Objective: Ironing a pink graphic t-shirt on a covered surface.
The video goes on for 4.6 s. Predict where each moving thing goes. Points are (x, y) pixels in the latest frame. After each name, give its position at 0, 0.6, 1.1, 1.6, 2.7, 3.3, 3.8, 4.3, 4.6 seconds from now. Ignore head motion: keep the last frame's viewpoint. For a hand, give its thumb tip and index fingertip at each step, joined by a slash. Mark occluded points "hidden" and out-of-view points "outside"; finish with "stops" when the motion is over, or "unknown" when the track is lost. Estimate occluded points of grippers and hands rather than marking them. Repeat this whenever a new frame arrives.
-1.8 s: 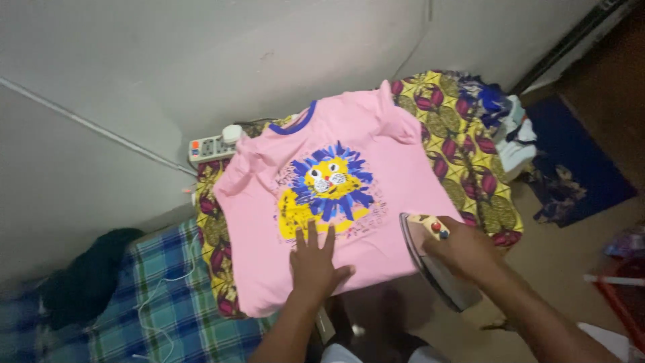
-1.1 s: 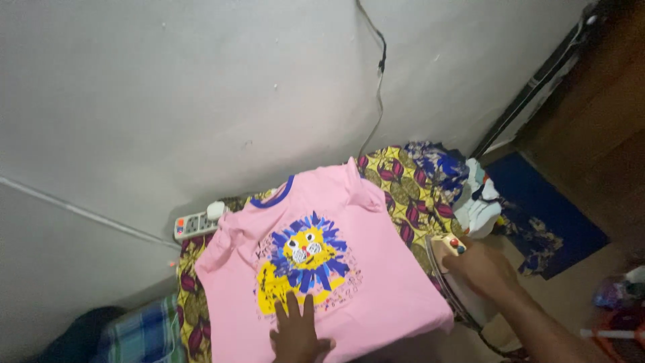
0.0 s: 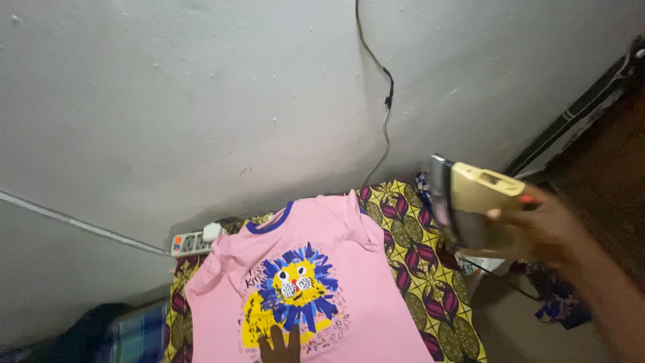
cream electric clothes iron: (478, 207) (426, 212) (440, 231) stops
pink t-shirt with lion graphic: (300, 300) (300, 300) (300, 300) (300, 300) (290, 286) (295, 291) (304, 294) (303, 292) (301, 297)
right hand: (493, 214)/(498, 191) (437, 233)/(440, 198) (462, 248)/(474, 219) (384, 288)/(386, 279) (355, 234)/(359, 217) (398, 333)/(407, 314) outside outside outside/(330, 357)

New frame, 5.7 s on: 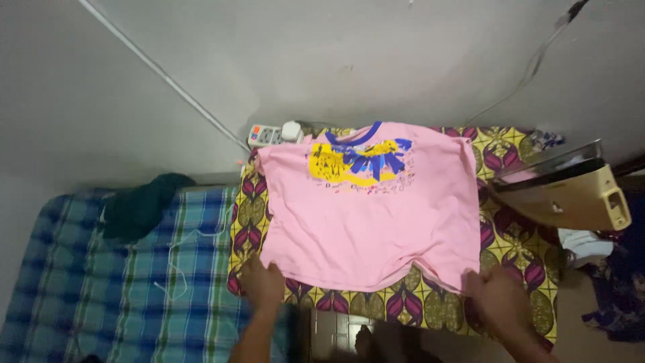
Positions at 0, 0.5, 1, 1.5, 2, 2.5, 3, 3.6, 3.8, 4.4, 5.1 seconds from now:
cream electric clothes iron: (564, 192) (564, 192) (564, 192) (564, 192) (564, 192) (564, 192) (564, 192) (561, 193) (473, 248) (392, 234) (353, 255)
pink t-shirt with lion graphic: (371, 207) (367, 211) (374, 219) (367, 219) (376, 212) stops
left hand: (273, 262)/(255, 251) (254, 263)/(255, 267) (267, 276)/(261, 274) (258, 280)/(252, 275) (397, 293)/(393, 287) (424, 295)/(421, 293) (454, 315)/(459, 279) (401, 301)/(399, 270) (387, 315)/(393, 283) (385, 304)/(381, 287) (266, 251)/(261, 255)
right hand: (473, 270)/(487, 278) (481, 284)/(495, 281) (495, 297)/(505, 288) (505, 288)/(508, 276) (464, 302)/(466, 295) (477, 301)/(475, 292) (623, 247)/outside (570, 208)/(580, 178) (473, 235)/(483, 202) (374, 228)/(374, 206) (326, 257)/(326, 234)

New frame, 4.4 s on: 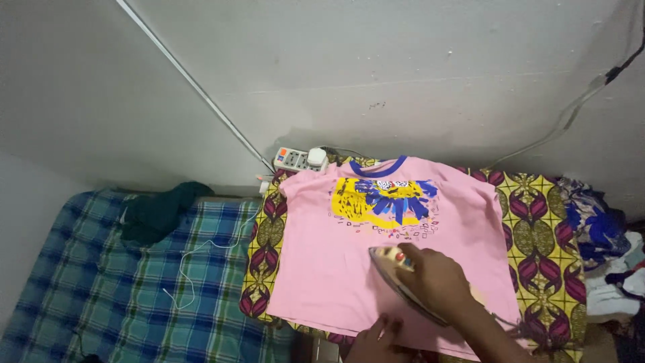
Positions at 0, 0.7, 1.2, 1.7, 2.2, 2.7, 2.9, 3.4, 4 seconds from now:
cream electric clothes iron: (421, 284) (378, 302) (337, 271) (332, 270) (326, 259) (319, 283) (313, 286) (335, 304) (326, 284)
left hand: (403, 354)/(400, 334) (285, 280)/(280, 283) (294, 286)/(284, 289) (302, 217)/(297, 211) (303, 212)/(301, 208) (305, 212)/(302, 211) (305, 211)/(303, 209) (293, 267)/(287, 270) (291, 292)/(283, 292)
right hand: (404, 276)/(405, 253) (353, 302)/(353, 275) (316, 263)/(324, 244) (308, 263)/(318, 247) (297, 254)/(306, 237) (295, 295)/(295, 275) (288, 307)/(288, 280) (314, 305)/(322, 279) (312, 273)/(322, 252)

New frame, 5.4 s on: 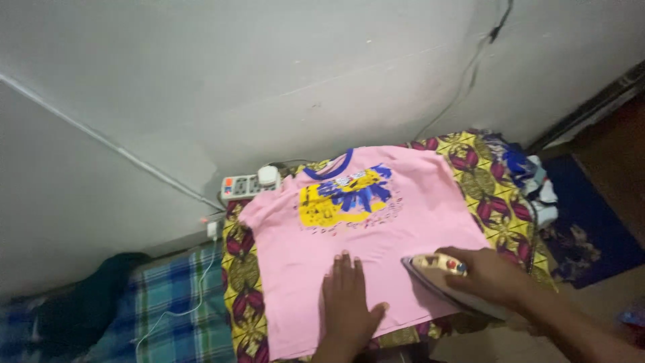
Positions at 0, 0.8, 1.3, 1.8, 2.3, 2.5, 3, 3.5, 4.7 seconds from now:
cream electric clothes iron: (456, 284) (533, 283) (536, 271) (555, 161) (542, 157) (536, 160) (523, 150) stops
pink t-shirt with lion graphic: (365, 247) (365, 247) (365, 247) (365, 247) (365, 247) (365, 247) (365, 247) (360, 246) (333, 215)
left hand: (383, 307)/(352, 260) (412, 323)/(381, 279) (422, 326)/(398, 270) (417, 324)/(392, 267) (410, 320)/(389, 265) (415, 320)/(390, 262) (397, 319)/(380, 284) (451, 246)/(413, 226) (356, 179)/(344, 186)
right hand: (448, 277)/(445, 245) (508, 276)/(502, 250) (511, 254)/(506, 234) (553, 163)/(552, 142) (547, 185)/(550, 153) (546, 194)/(552, 158) (503, 247)/(503, 230) (439, 284)/(433, 275) (355, 239)/(367, 191)

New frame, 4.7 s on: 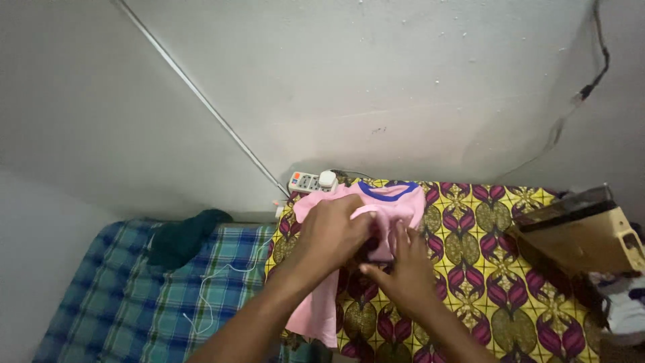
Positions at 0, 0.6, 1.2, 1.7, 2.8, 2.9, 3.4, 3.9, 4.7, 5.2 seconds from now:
pink t-shirt with lion graphic: (358, 237) (393, 211) (421, 286) (395, 291) (408, 310) (411, 315) (419, 273) (436, 343) (403, 301) (400, 295)
left hand: (367, 214)/(360, 216) (285, 181)/(297, 177) (259, 240)/(268, 240) (293, 254)/(283, 255) (281, 271)/(297, 276) (281, 267)/(297, 271) (287, 218)/(302, 220) (243, 238)/(262, 242) (293, 310)/(278, 296) (292, 285)/(283, 279)
right hand: (372, 265)/(398, 225) (540, 196)/(529, 183) (561, 246)/(555, 239) (486, 270)/(498, 262) outside/(522, 347) (548, 354)/(523, 345) (585, 297)/(572, 295) unknown

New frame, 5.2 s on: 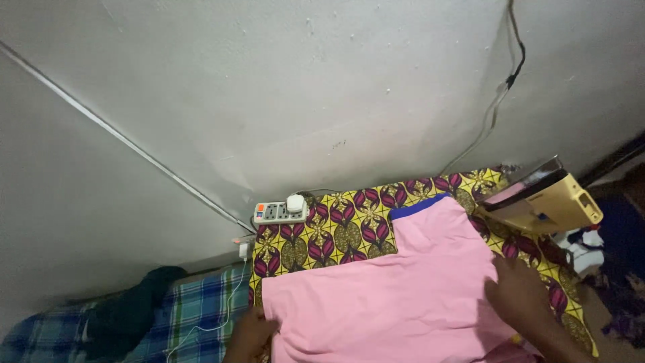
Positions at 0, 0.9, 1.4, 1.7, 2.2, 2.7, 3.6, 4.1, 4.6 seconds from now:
cream electric clothes iron: (541, 200) (541, 200) (541, 200) (541, 200) (546, 215) (483, 236) (466, 238) (449, 236) (442, 252)
pink t-shirt with lion graphic: (393, 300) (408, 281) (405, 289) stops
left hand: (276, 323)/(264, 319) (380, 246)/(375, 253) (392, 222)/(380, 219) (428, 211)/(412, 195) (433, 208)/(434, 196) (403, 223)/(389, 208) (376, 232)/(375, 242) (374, 240)/(374, 246) (374, 241)/(371, 247)
right hand: (492, 277)/(501, 264) (435, 225)/(439, 222) (488, 237)/(483, 224) (536, 237)/(529, 211) (554, 241)/(563, 208) (486, 234)/(489, 217) (451, 224)/(456, 208) (434, 228)/(434, 214) (417, 239)/(419, 228)

